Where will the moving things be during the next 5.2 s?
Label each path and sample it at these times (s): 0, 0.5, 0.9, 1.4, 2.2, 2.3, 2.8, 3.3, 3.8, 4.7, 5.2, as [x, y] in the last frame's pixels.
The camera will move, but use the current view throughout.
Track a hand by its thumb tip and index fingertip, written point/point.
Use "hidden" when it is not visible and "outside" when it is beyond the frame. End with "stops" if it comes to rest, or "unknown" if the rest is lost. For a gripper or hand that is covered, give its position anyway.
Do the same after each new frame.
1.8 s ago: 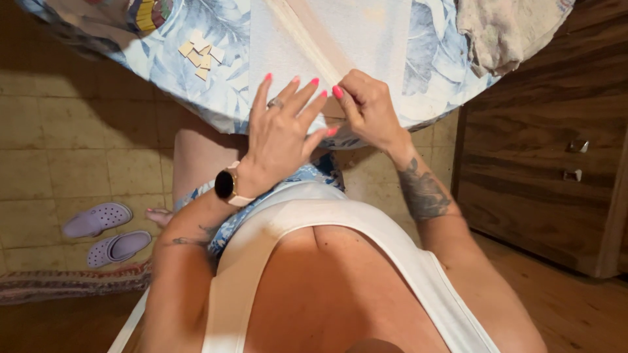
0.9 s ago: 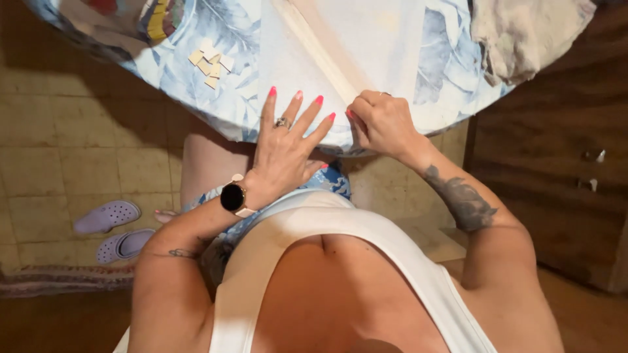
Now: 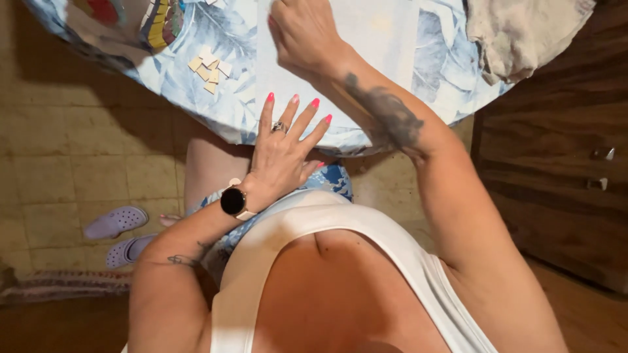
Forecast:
small white mosaic tile piece: hidden hidden [332, 103] [332, 105] [330, 103] [329, 103] [328, 102] [329, 103] [330, 104] [326, 108] [265, 51]
left hand: [319, 161]/[330, 119] [337, 148]/[330, 110] [327, 123]/[331, 90] [323, 120]/[330, 93] [329, 166]/[326, 116] [328, 166]/[323, 115] [317, 123]/[328, 93] [315, 115]/[329, 94] [318, 118]/[330, 95] [314, 123]/[320, 93] [267, 115]/[270, 90]
right hand: [279, 26]/[285, 28] [353, 107]/[357, 118] [340, 96]/[335, 116] [339, 104]/[331, 117] [294, 49]/[307, 52] [323, 88]/[330, 89] [335, 98]/[329, 117] [340, 110]/[326, 115] [339, 105]/[325, 116] [330, 107]/[319, 119] [247, 2]/[262, 11]

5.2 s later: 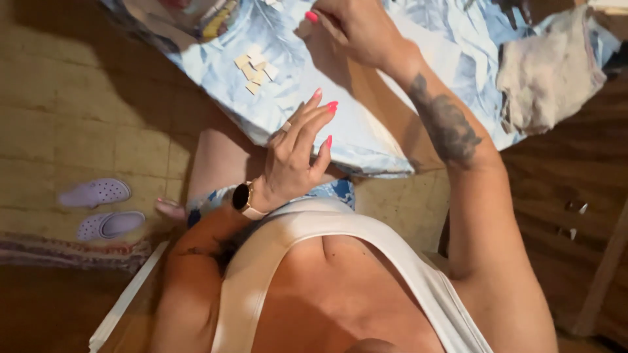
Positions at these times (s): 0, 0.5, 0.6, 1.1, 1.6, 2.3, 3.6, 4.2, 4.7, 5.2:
small white mosaic tile piece: [319, 66] outside outside outside hidden hidden hidden hidden hidden hidden
small white mosaic tile piece: [271, 72] [271, 72] [271, 72] [295, 68] [351, 94] hidden hidden hidden hidden hidden
left hand: [321, 134]/[332, 112] [253, 95]/[256, 74] [246, 92]/[247, 72] [278, 84]/[270, 61] [340, 92]/[353, 83] [359, 165]/[367, 131] [351, 173]/[365, 132] [352, 177]/[366, 133] [376, 144]/[387, 110] [375, 138]/[398, 115]
right hand: [313, 15]/[324, 26] [285, 15]/[290, 13] [271, 54]/[276, 37] [297, 72]/[305, 58] [343, 102]/[361, 91] [383, 127]/[390, 127] [366, 110]/[375, 113] [364, 94]/[371, 97] [406, 129]/[393, 141] [399, 128]/[385, 141]

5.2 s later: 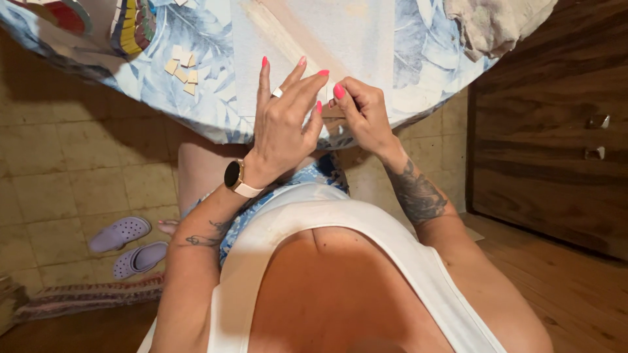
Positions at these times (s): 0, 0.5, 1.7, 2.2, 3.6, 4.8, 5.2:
left hand: [316, 105]/[328, 75] [319, 105]/[323, 91] [322, 152]/[316, 105] [322, 153]/[317, 105] [320, 109]/[320, 89] [316, 158]/[314, 106] [311, 159]/[314, 110]

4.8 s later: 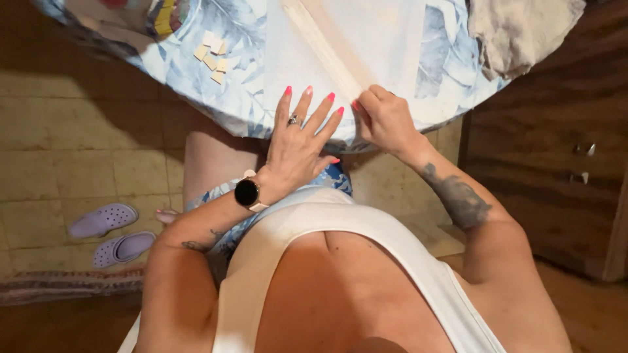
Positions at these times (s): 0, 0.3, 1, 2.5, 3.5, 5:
left hand: [335, 161]/[342, 110] [329, 161]/[340, 113] [333, 160]/[345, 114] [325, 113]/[321, 89] [348, 120]/[335, 92] [338, 151]/[351, 120]

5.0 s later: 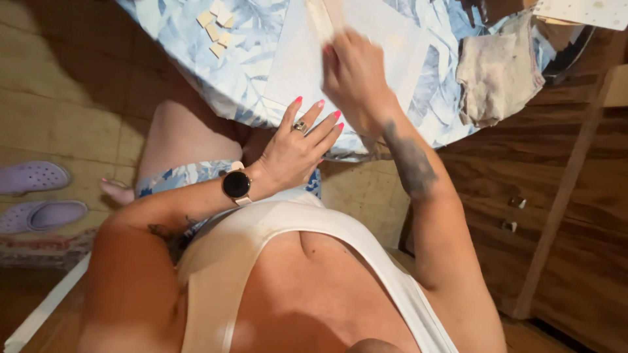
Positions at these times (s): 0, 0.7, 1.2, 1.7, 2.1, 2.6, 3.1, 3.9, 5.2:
small white mosaic tile piece: [224, 17] [224, 17] [224, 17] hidden hidden hidden [308, 32] [339, 82] hidden
left hand: [320, 155]/[340, 127] [346, 127]/[361, 85] [338, 111]/[358, 83] [327, 112]/[327, 60] [273, 107]/[288, 85] [263, 106]/[278, 85] [286, 79]/[284, 47] [335, 86]/[339, 70] [311, 156]/[330, 104]
right hand: [327, 44]/[338, 58] [366, 108]/[355, 122] [356, 105]/[343, 119] [345, 78]/[339, 93] outside [215, 15]/outside [301, 45]/[299, 22] [350, 72]/[338, 79] unknown

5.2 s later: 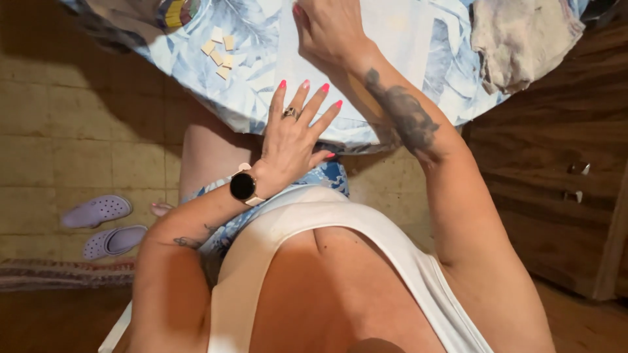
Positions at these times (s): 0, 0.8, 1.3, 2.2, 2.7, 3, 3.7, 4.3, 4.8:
left hand: [330, 156]/[339, 103] [328, 154]/[343, 105] [330, 156]/[344, 105] [328, 153]/[345, 105] [310, 109]/[352, 99] [319, 116]/[351, 102] [337, 155]/[342, 107] [339, 159]/[344, 107] [337, 162]/[343, 107]

